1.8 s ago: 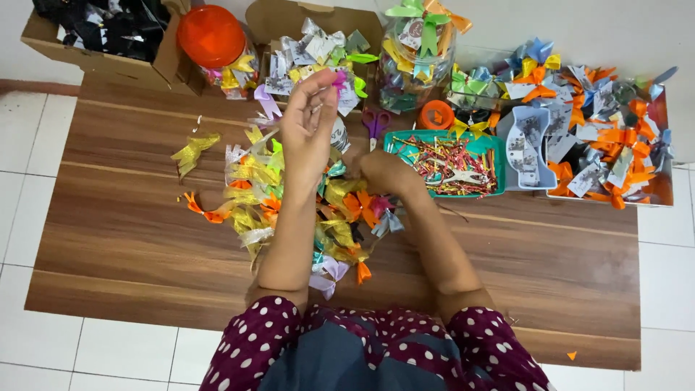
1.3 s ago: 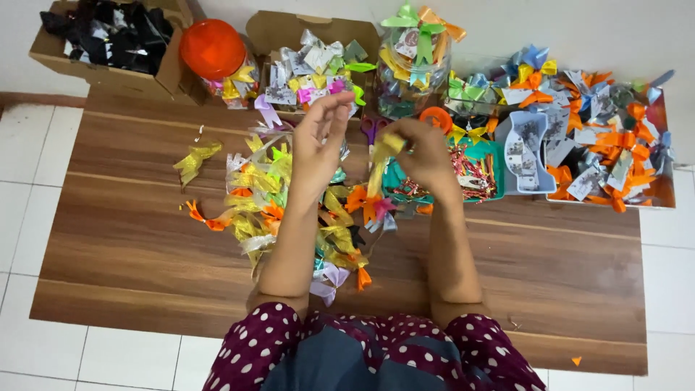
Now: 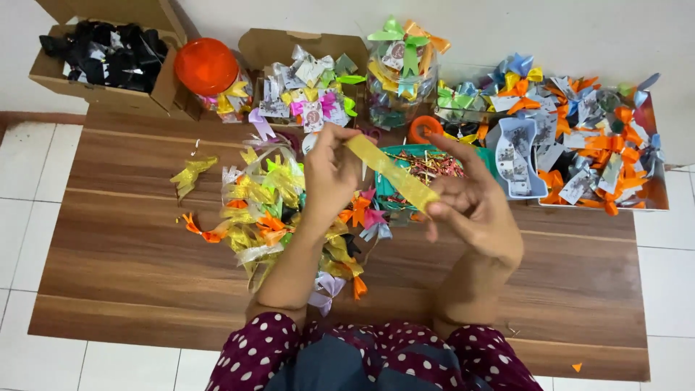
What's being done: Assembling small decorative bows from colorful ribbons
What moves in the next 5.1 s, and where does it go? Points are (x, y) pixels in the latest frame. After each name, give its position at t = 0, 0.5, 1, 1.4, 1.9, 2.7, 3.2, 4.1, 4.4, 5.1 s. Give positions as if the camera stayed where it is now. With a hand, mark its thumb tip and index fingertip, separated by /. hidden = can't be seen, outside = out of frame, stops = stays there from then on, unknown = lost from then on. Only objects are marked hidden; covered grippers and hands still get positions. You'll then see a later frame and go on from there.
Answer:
sheer gold ribbon: (392, 173) (436, 159) (441, 148) (418, 144) (421, 151) (415, 154) (403, 156) (412, 154) (405, 165) (407, 169)
left hand: (353, 150)/(363, 136) (377, 164)/(400, 180) (400, 175)/(404, 161) (405, 169)/(395, 167) (395, 164)/(394, 160) (417, 183)/(409, 163) stops
right hand: (427, 211)/(434, 139) (487, 181)/(499, 144) (475, 181)/(500, 134) (423, 173)/(459, 138) (434, 176)/(465, 142) (420, 169)/(460, 126) (419, 168)/(445, 128) (423, 172)/(465, 117) (426, 176)/(417, 167) (430, 167)/(411, 165)

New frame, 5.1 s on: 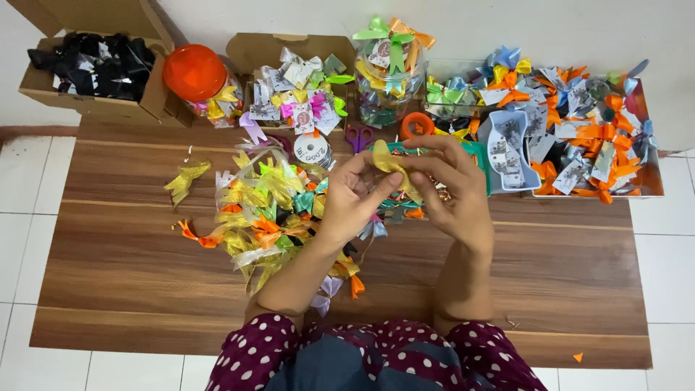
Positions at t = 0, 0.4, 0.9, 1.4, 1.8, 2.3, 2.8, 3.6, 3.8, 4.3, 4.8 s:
sheer gold ribbon: (393, 166) (391, 161) (399, 168) (404, 160) (399, 158) (394, 169) (392, 180) (400, 179) (396, 177) (395, 163) (402, 167)
left hand: (399, 178)/(395, 163) (399, 179)/(387, 155) (404, 187)/(396, 158) (402, 175)/(393, 162) (406, 178)/(397, 163) (405, 184)/(393, 169) (408, 187)/(403, 165) (417, 191)/(418, 174) (415, 188)/(412, 174) (396, 166)/(392, 161) (406, 176)/(406, 166)
right hand: (414, 163)/(396, 161) (399, 182)/(397, 169) (403, 187)/(404, 163) (411, 181)/(427, 124) (424, 161)/(421, 140) (405, 179)/(403, 174) (410, 178)/(408, 176) (421, 164)/(419, 168) (420, 166)/(414, 162) (409, 174)/(430, 123) (413, 165)/(429, 126)

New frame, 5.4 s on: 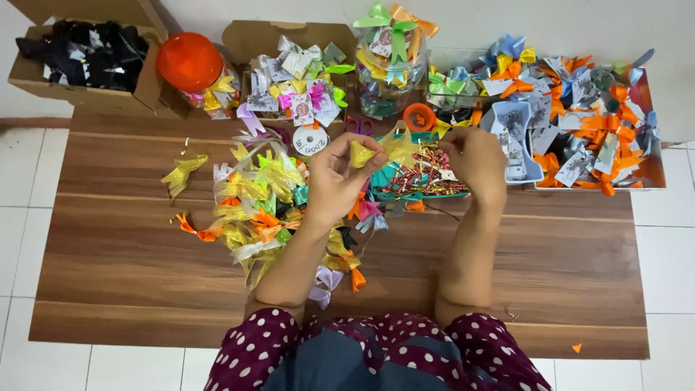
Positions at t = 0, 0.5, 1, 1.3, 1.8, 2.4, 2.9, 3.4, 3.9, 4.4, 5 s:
sheer gold ribbon: (384, 151) (376, 149) (376, 148) (377, 147) (392, 154) (391, 168) (406, 196) (404, 186) (400, 166) (388, 158) (384, 148)
gold twist tie: hidden hidden (418, 128) (444, 110) (401, 165) (401, 165) (411, 185) (410, 180) (398, 161) (388, 152) (382, 144)
left hand: (386, 154)/(380, 148) (379, 153)/(373, 144) (378, 151)/(372, 145) (379, 150)/(374, 143) (398, 162)/(393, 151) (405, 176)/(400, 157) (408, 208)/(405, 189) (408, 193)/(408, 175) (403, 174)/(396, 162) (390, 163)/(384, 153) (380, 146)/(380, 135)
right hand: (438, 144)/(440, 143) (391, 139)/(395, 144) (414, 146)/(410, 132) (437, 125)/(442, 113) (407, 165)/(428, 125) (401, 159)/(422, 122) (406, 167)/(405, 172) (411, 175)/(411, 169) (402, 167)/(398, 155) (389, 151)/(384, 152) (396, 154)/(391, 151)

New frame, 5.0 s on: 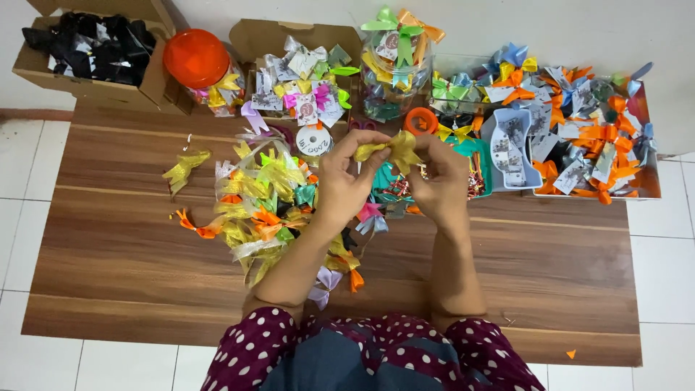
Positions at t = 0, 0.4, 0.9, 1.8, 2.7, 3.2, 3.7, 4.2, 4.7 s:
left hand: (387, 148)/(388, 137) (393, 159)/(394, 151) (383, 150)/(379, 146) (384, 151)/(383, 146) (393, 155)/(391, 151) (395, 154)/(393, 148) (399, 153)/(396, 148) (400, 151)/(392, 154) (388, 145)/(387, 136)
right hand: (402, 156)/(398, 153) (402, 159)/(404, 145) (392, 165)/(416, 137) (384, 181)/(407, 128) (400, 158)/(394, 148) (402, 161)/(399, 150) (404, 159)/(401, 148) (412, 147)/(402, 150) (399, 152)/(436, 106)

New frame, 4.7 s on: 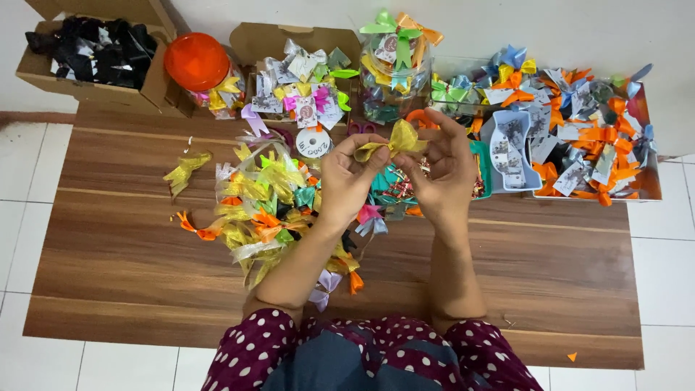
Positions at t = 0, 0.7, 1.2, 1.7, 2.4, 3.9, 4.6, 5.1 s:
sheer gold ribbon: (391, 146) (389, 153) (392, 152) (391, 156) (399, 161) (400, 161) (395, 173) (392, 170)
gold twist tie: (389, 147) (388, 154) (393, 157) (393, 159) (397, 163) hidden hidden hidden
left hand: (386, 148)/(384, 139) (384, 154)/(387, 150) (381, 154)/(388, 151) (384, 157)/(389, 151) (397, 169)/(394, 157) (395, 168)/(393, 163) stops
right hand: (397, 155)/(433, 110) (410, 152)/(421, 142) (395, 158)/(397, 157) (393, 161)/(397, 168) (399, 172)/(418, 133) (400, 176)/(420, 148) (403, 173)/(395, 168) (409, 156)/(395, 165)

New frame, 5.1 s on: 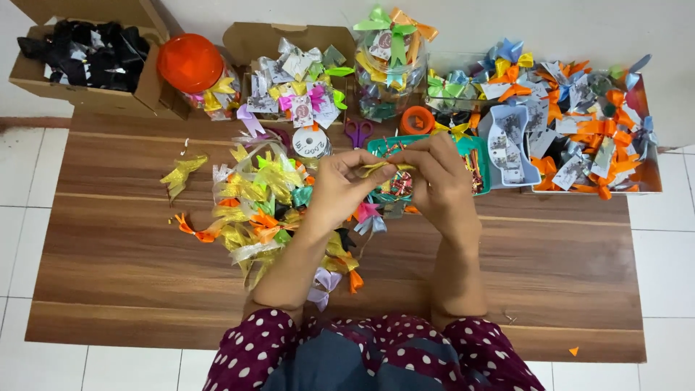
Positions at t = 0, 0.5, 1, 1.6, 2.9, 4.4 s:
sheer gold ribbon: (389, 167) (389, 156) (380, 147) (389, 153) (384, 174) (382, 170)
left hand: (395, 167)/(390, 165) (392, 160)/(386, 156) (378, 151)/(371, 148) (389, 160)/(384, 154) (393, 181)/(395, 168) (394, 175)/(395, 165)
right hand: (405, 153)/(391, 162) (398, 147)/(401, 131) (379, 166)/(416, 117) (402, 170)/(419, 140) (406, 153)/(394, 170) (400, 156)/(398, 164)

